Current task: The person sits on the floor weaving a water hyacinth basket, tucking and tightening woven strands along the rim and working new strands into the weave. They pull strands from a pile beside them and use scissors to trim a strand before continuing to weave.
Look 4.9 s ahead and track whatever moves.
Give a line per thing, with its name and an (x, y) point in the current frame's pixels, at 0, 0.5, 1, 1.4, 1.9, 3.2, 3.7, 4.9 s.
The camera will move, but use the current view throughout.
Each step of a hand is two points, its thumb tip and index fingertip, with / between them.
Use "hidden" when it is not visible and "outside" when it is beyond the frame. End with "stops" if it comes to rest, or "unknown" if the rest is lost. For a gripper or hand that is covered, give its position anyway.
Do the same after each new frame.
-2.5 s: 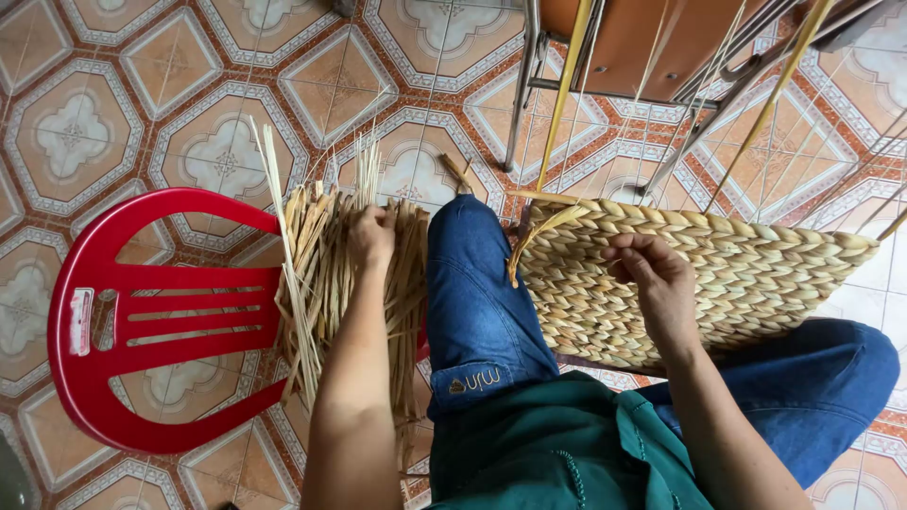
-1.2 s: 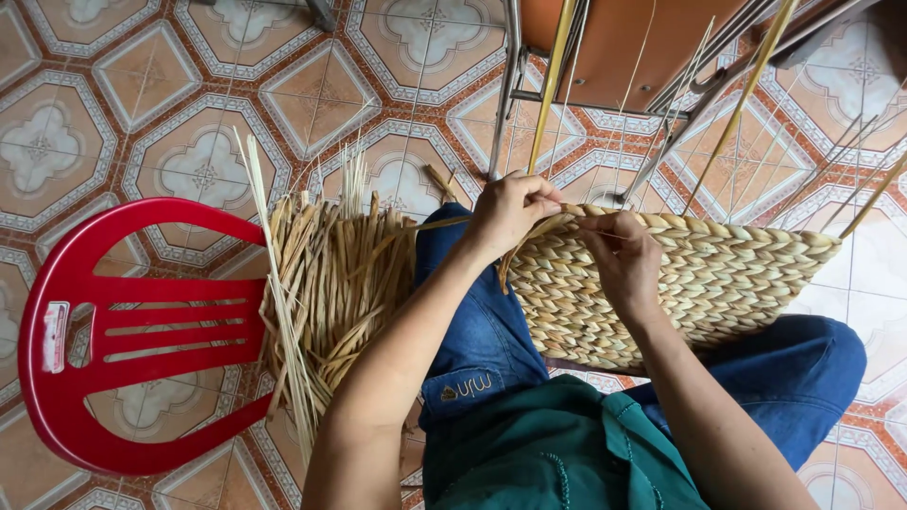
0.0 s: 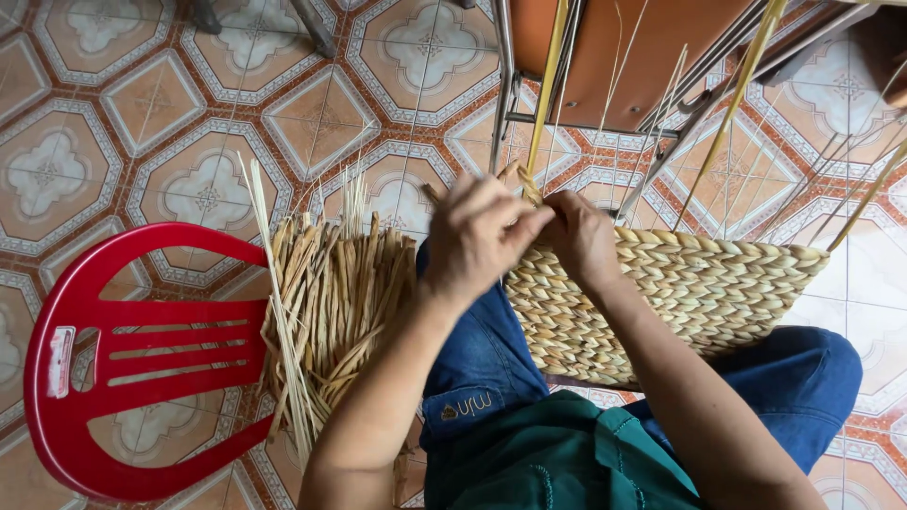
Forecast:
woven water hyacinth basket on a yellow frame: (655, 305) (659, 303) (660, 304) (659, 304) (658, 310) (660, 305) (663, 311) (673, 312)
dried water hyacinth strand: (522, 181) (534, 193) (533, 216) (521, 215) (517, 156) (463, 195) (491, 200) (494, 200)
left hand: (544, 213)/(523, 206) (557, 229)/(555, 216) (521, 203)/(500, 198) (511, 220)/(514, 210) (537, 231)/(525, 223) (427, 186)/(451, 207) (521, 226)/(528, 226) (522, 214)/(542, 207)
right hand: (546, 213)/(550, 203) (554, 206)/(552, 200) (548, 208)/(555, 204) (526, 236)/(526, 207) (538, 208)/(552, 202) (543, 208)/(534, 190) (513, 214)/(533, 210) (556, 211)/(549, 204)

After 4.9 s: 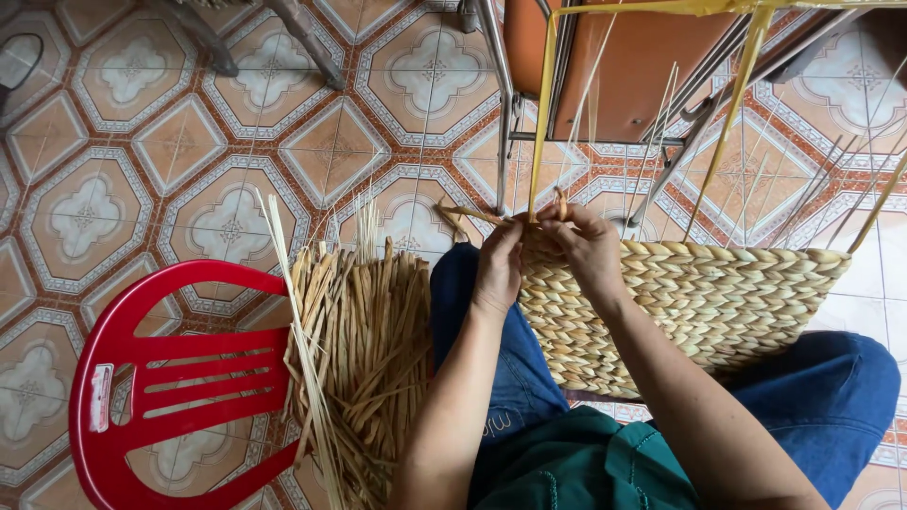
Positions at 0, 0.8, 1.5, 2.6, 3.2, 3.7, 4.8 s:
dried water hyacinth strand: (489, 217) (534, 252) (622, 261) (588, 246) (570, 228) (582, 244) (576, 250)
left hand: (517, 229)/(536, 220) (538, 228)/(545, 220) (535, 223)/(539, 221) (549, 214)/(554, 213) (558, 232)/(557, 230) (565, 232)/(565, 226) (398, 236)/(395, 232)
right hand: (549, 223)/(543, 217) (548, 288)/(536, 273) (559, 207)/(560, 202) (603, 268)/(607, 247) (589, 230)/(582, 217) (576, 251)/(581, 229) (593, 247)/(612, 249)

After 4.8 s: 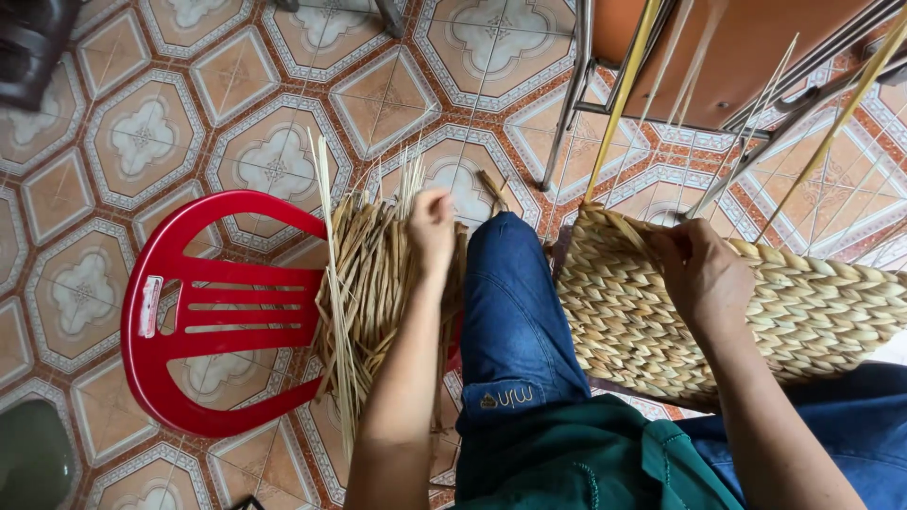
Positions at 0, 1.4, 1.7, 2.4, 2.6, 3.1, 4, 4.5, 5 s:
woven water hyacinth basket on a yellow frame: (716, 315) (738, 321) (734, 321) stops
dried water hyacinth strand: (633, 238) (671, 288) (672, 292) (645, 298) (643, 294) (644, 227) (741, 228) (713, 234) (778, 267)
long dried water hyacinth strand: (425, 262) hidden hidden (826, 364) (821, 367) (820, 370) (710, 318) (747, 368) (802, 404)
left hand: (447, 196)/(444, 192) (609, 224)/(614, 210) (621, 214)/(620, 208) (611, 227)/(612, 225) (613, 219)/(614, 212) (628, 205)/(626, 199) (637, 214)/(643, 213) (630, 192)/(630, 181) (653, 201)/(651, 197)

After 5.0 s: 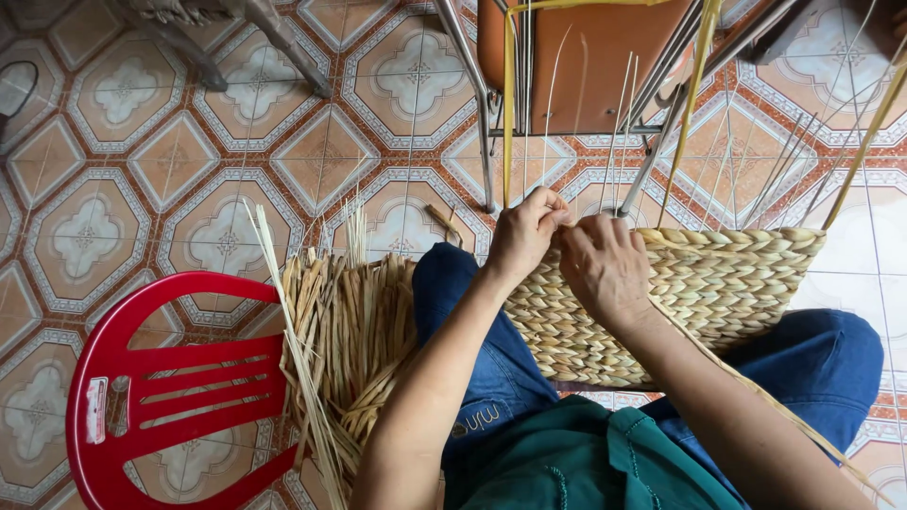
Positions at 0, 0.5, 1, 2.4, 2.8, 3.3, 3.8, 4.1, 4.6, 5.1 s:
dried water hyacinth strand: (680, 248) (603, 212) (688, 253) (634, 237) (673, 188) (654, 222) (632, 261) (611, 262) stops
long dried water hyacinth strand: (730, 368) (738, 284) (736, 130) (730, 287) (738, 293) (749, 321) (780, 314) (792, 307) (674, 241) (697, 268)
long dried water hyacinth strand: hidden hidden hidden hidden hidden hidden hidden hidden (370, 333) (327, 302)
left hand: (565, 210)/(562, 207) (576, 223)/(565, 223) (564, 228)/(572, 203) (578, 223)/(582, 220) (587, 227)/(580, 217) (583, 225)/(585, 229) (592, 214)/(593, 218) (471, 244)/(476, 233) (378, 311)/(373, 311) (317, 246)/(322, 244)
right hand: (568, 250)/(575, 238) (587, 242)/(588, 228) (585, 222)/(589, 204) (610, 260)/(605, 254) (617, 235)/(612, 228) (615, 244)/(614, 235) (650, 242)/(664, 241) (678, 252)/(691, 249) (691, 253)/(703, 256) (687, 257)/(696, 254)

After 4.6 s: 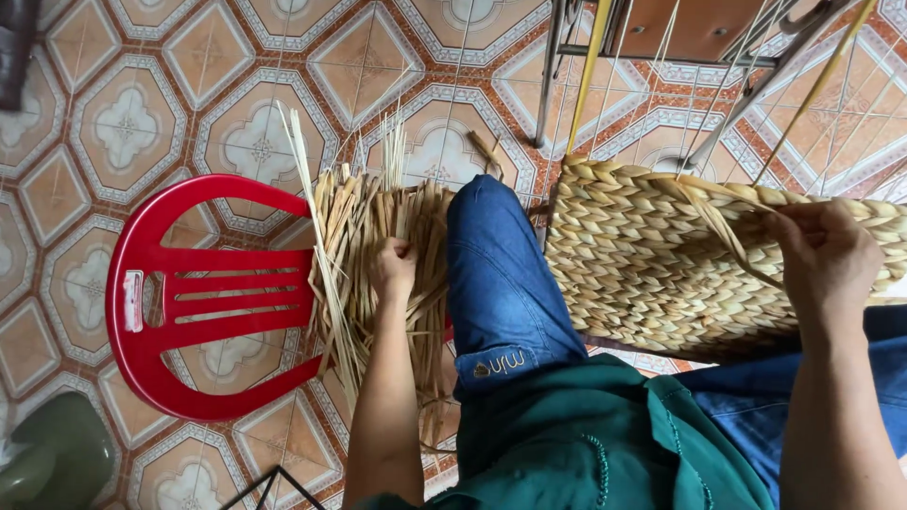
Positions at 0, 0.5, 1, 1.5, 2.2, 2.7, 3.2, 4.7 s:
long dried water hyacinth strand: (758, 207) (790, 242) (839, 296) (843, 293) (858, 294) (838, 293) (878, 257) (877, 239)
long dried water hyacinth strand: (400, 269) (361, 232) (535, 223) outside outside (888, 295) outside (890, 319)
left hand: (410, 248)/(404, 247) (355, 171)/(361, 169) (566, 204)/(579, 176) (657, 188)/(661, 171) (662, 190)/(662, 182) (663, 167)/(655, 159) (675, 168)/(684, 169) (675, 175)/(677, 151)
right hand: (775, 223)/(789, 227) (774, 227)/(785, 224) (690, 258)/(696, 218) outside (690, 188)/(700, 168) (689, 196)/(706, 187) (748, 167)/(756, 154) (723, 224)/(766, 202)

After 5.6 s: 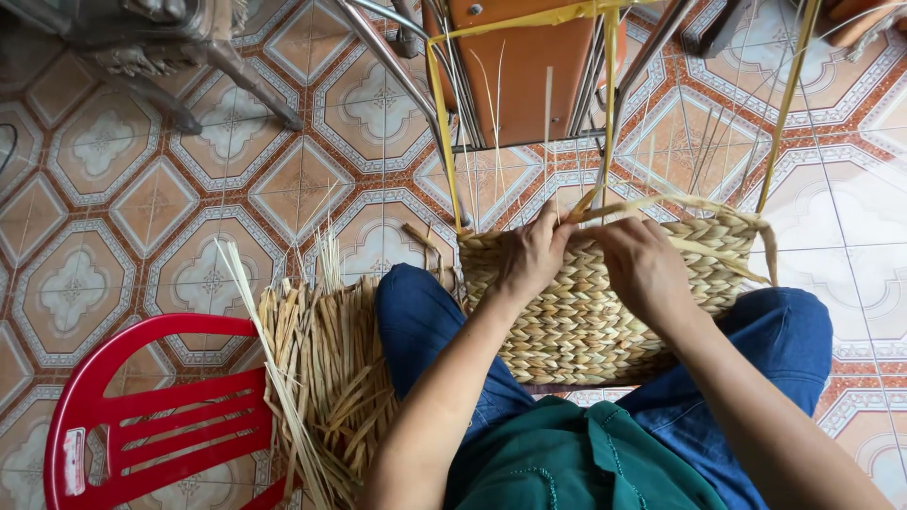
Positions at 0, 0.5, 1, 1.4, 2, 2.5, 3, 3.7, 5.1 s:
long dried water hyacinth strand: (694, 248) (634, 145) (624, 259) (628, 260) (633, 226) (703, 253) (615, 208) (642, 249) (644, 247)
long dried water hyacinth strand: (701, 203) (698, 159) (738, 229) (756, 276) (770, 251) (586, 183) (608, 132) (771, 236) (747, 231)
left hand: (571, 223)/(564, 213) (584, 210)/(579, 201) (586, 216)/(591, 211) (588, 232)/(576, 207) (602, 222)/(600, 202) (597, 231)/(590, 233) (585, 214)/(594, 209) (600, 240)/(616, 216) (604, 222)/(609, 213)
right hand: (601, 246)/(597, 239) (652, 215)/(642, 220) (610, 228)/(629, 219) (629, 244)/(653, 238) (646, 233)/(652, 226) (593, 197)/(601, 181) (632, 181)/(624, 165) (662, 268)/(676, 247) (658, 171)/(651, 174)

